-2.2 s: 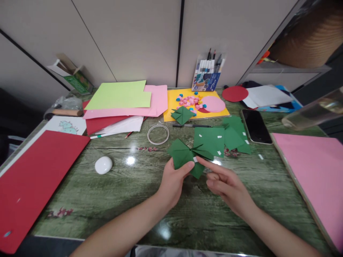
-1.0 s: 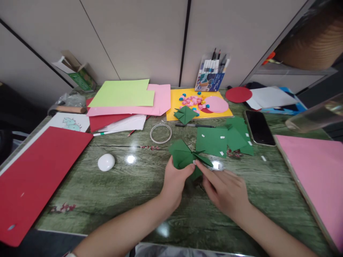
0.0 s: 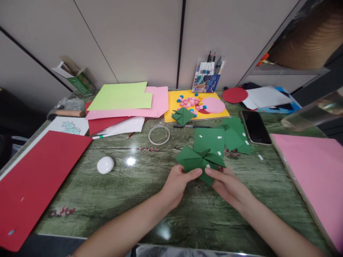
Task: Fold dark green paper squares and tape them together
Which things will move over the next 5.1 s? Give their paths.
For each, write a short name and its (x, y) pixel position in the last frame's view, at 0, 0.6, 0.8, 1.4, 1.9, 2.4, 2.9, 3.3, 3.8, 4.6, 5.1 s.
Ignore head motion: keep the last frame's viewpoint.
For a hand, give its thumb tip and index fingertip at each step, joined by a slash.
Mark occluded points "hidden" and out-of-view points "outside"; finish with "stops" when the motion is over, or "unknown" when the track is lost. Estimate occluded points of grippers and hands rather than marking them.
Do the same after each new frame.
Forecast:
dark green folded paper assembly: (200, 161) (203, 163) (203, 162) (204, 163) (204, 162) (201, 159) (208, 157) (209, 160) (208, 166) (206, 164) (205, 163)
left hand: (203, 171)/(204, 166) (204, 171)/(207, 168) (205, 171)/(207, 165) (204, 172)/(208, 168) (203, 170)/(206, 167) (197, 164)/(201, 163) (190, 162)/(183, 155) (198, 171)/(201, 167) (195, 171)/(199, 170) (196, 167)/(197, 166) (194, 165)/(195, 165)
right hand: (205, 169)/(200, 160) (209, 163)/(204, 159) (210, 163)/(204, 159) (209, 165)/(203, 158) (208, 166)/(204, 160) (211, 163)/(208, 162) (211, 165)/(209, 159) (208, 173)/(208, 175) (206, 173)/(204, 176) (203, 169)/(200, 168) (202, 167)/(198, 167)

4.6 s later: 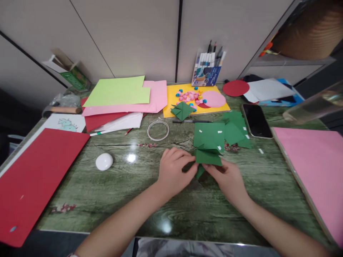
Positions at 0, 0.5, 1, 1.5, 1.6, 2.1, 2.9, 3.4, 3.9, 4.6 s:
dark green folded paper assembly: (206, 159) (205, 157) (205, 158) (207, 157) (206, 157) (203, 158) (205, 156) (204, 158) (205, 155) (195, 156)
left hand: (196, 162)/(197, 161) (194, 160)/(195, 160) (196, 161)/(195, 160) (197, 161)/(197, 159) (197, 161)/(197, 159) (193, 159)/(193, 158) (193, 152)/(190, 141) (200, 163)/(193, 143) (198, 160)/(196, 152) (195, 158)/(190, 148)
right hand: (203, 164)/(200, 162) (202, 162)/(198, 162) (203, 162)/(199, 163) (203, 161)/(200, 163) (204, 161)/(201, 164) (202, 164)/(201, 166) (209, 160)/(205, 157) (211, 163)/(206, 157) (208, 164)/(203, 157) (214, 168)/(211, 164)

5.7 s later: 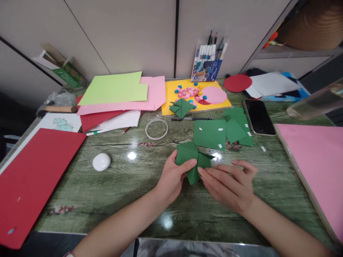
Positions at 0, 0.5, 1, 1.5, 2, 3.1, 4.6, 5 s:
dark green folded paper assembly: (192, 158) (192, 158) (194, 153) (200, 156) (198, 155) (197, 157) (200, 150) (195, 154)
thin white tape roll: (156, 128) (156, 128) (156, 128) (156, 128) (156, 128) (156, 128) (156, 128) (171, 130)
left hand: (197, 161)/(191, 153) (196, 160)/(191, 153) (197, 161)/(191, 149) (207, 171)/(196, 149) (201, 164)/(188, 144) (203, 166)/(187, 142) (163, 140)/(163, 134) (175, 144)/(175, 143)
right hand: (206, 175)/(198, 177) (204, 175)/(198, 175) (201, 179)/(196, 176) (208, 161)/(210, 154) (204, 163)/(207, 156) (208, 162)/(209, 161) (215, 152)/(214, 150) (213, 162)/(210, 155)

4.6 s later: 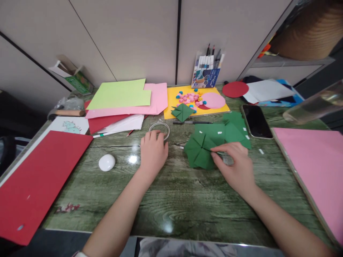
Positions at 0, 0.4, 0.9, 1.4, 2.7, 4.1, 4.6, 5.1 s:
dark green folded paper assembly: (200, 151) (196, 155) (195, 150) (195, 150) (195, 150) (212, 146) (197, 156) (192, 151)
thin white tape roll: (159, 131) (174, 132) (192, 146) (192, 147) (193, 154) (156, 131) stops
left hand: (166, 142)/(166, 137) (177, 146)/(177, 144) (197, 162)/(197, 160) (200, 166)/(200, 164) (200, 172)/(202, 171) (197, 161)/(187, 151) (197, 163)/(196, 158) (190, 155)/(191, 151)
right hand: (215, 153)/(213, 152) (213, 163)/(209, 156) (208, 171)/(203, 157) (211, 170)/(207, 157) (211, 169)/(211, 171) (223, 152)/(227, 137) (215, 165)/(221, 149) (209, 174)/(201, 154)

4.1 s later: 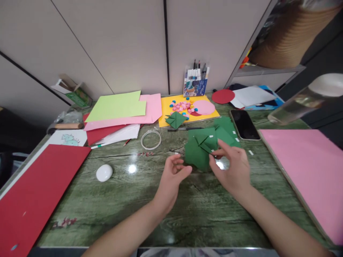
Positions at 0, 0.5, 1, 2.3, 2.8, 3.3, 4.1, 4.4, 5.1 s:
dark green folded paper assembly: (200, 151) (186, 161) (183, 156) (182, 157) (181, 157) (179, 155) (179, 161) (179, 162) (182, 163)
left hand: (189, 166)/(180, 157) (189, 167)/(188, 163) (182, 160)/(184, 157) (183, 161)/(186, 160) (185, 163)/(185, 161) (186, 164)/(180, 156) (185, 164)/(178, 159) (186, 164)/(178, 159) (185, 163)/(182, 159)
right hand: (212, 155)/(214, 142) (205, 168)/(207, 153) (200, 177)/(193, 159) (199, 177)/(190, 162) (198, 180)/(190, 161) (196, 181)/(188, 163) (197, 178)/(188, 166) (198, 177)/(190, 166) (198, 178)/(192, 172)

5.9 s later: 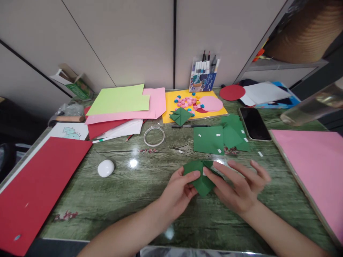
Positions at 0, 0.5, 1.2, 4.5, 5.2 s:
dark green folded paper assembly: (200, 175) (199, 175) (201, 176) (185, 154) (184, 156)
left hand: (201, 173)/(197, 169) (200, 172)/(197, 168) (201, 174)/(198, 169) (186, 156)/(181, 150) (190, 162)/(183, 150)
right hand: (209, 173)/(205, 173) (207, 173)/(208, 180) (209, 174)/(205, 174) unknown

